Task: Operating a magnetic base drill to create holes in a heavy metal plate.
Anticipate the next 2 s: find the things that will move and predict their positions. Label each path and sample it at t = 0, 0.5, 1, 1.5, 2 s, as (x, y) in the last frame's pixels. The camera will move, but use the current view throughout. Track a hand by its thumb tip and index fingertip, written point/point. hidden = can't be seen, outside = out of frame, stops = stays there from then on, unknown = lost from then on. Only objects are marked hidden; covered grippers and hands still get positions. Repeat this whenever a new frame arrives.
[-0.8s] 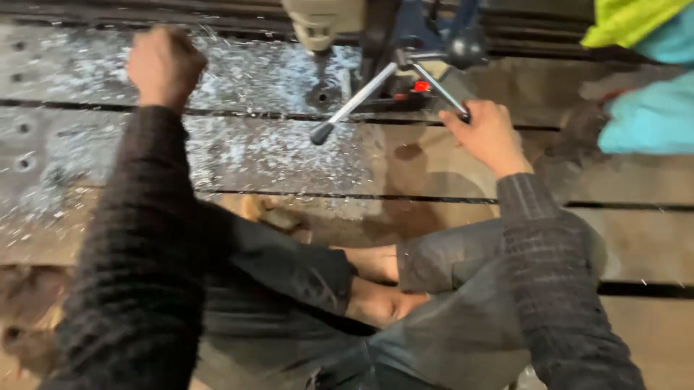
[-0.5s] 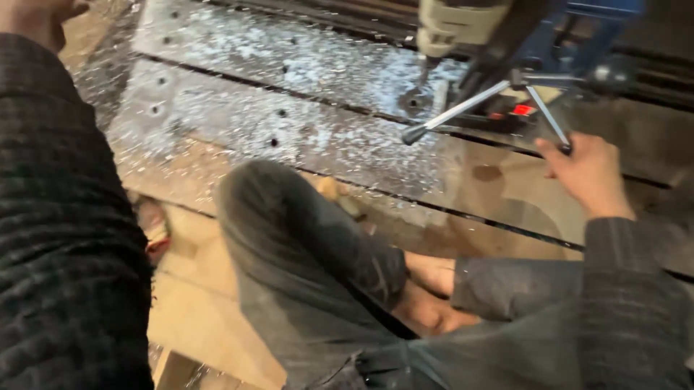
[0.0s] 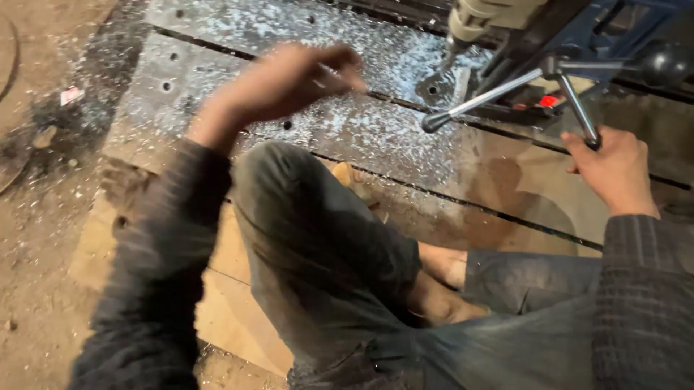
three-spoke drill feed handle: (553, 67) (535, 79) (532, 74) (533, 79) (537, 77)
left hand: (340, 86)/(350, 56) (435, 135)/(428, 130) (428, 135)/(421, 117) (434, 130)/(424, 124) (437, 124)/(425, 123)
right hand: (563, 139)/(575, 153) (555, 145)/(569, 160) (555, 144)/(565, 146) (547, 145)/(593, 107) (538, 117)/(554, 98)

